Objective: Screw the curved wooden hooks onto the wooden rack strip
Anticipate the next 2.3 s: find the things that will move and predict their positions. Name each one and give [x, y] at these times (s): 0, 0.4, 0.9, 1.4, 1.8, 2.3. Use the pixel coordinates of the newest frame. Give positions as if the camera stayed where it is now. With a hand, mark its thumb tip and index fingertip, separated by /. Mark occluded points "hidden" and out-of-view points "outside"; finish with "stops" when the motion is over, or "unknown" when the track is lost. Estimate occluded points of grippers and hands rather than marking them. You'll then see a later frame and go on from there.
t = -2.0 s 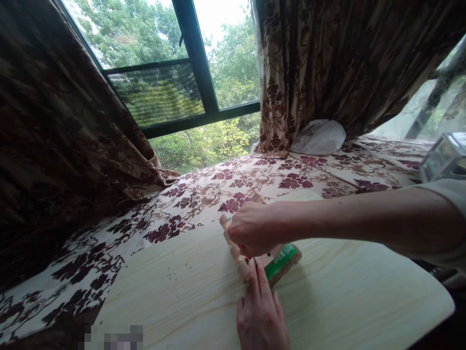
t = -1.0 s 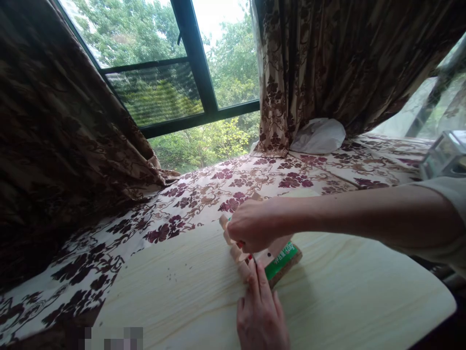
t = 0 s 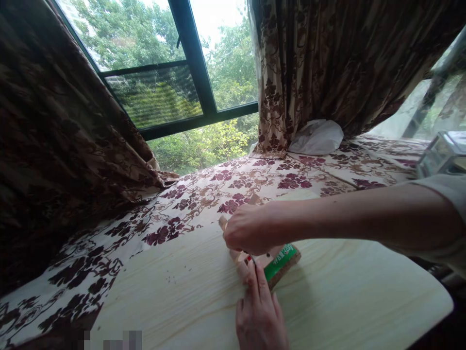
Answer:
right hand: [250, 243]/[247, 249] [250, 252]/[246, 250] [257, 257]/[256, 261] [253, 251]/[252, 255] [252, 254]/[247, 251] [249, 255]/[248, 248]

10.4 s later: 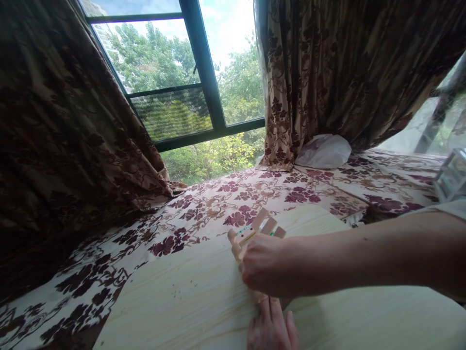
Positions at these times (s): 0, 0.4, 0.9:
right hand: [264, 281]/[265, 282] [259, 264]/[257, 267] [269, 266]/[262, 265]

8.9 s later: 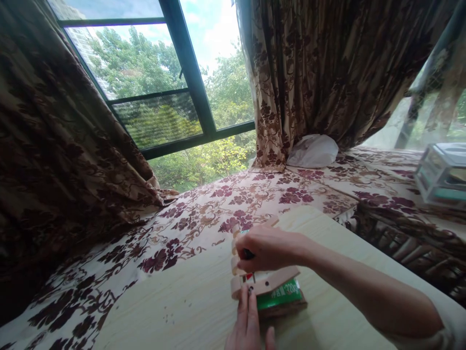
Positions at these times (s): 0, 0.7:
left hand: [256, 323]/[250, 294] [257, 320]/[253, 285]

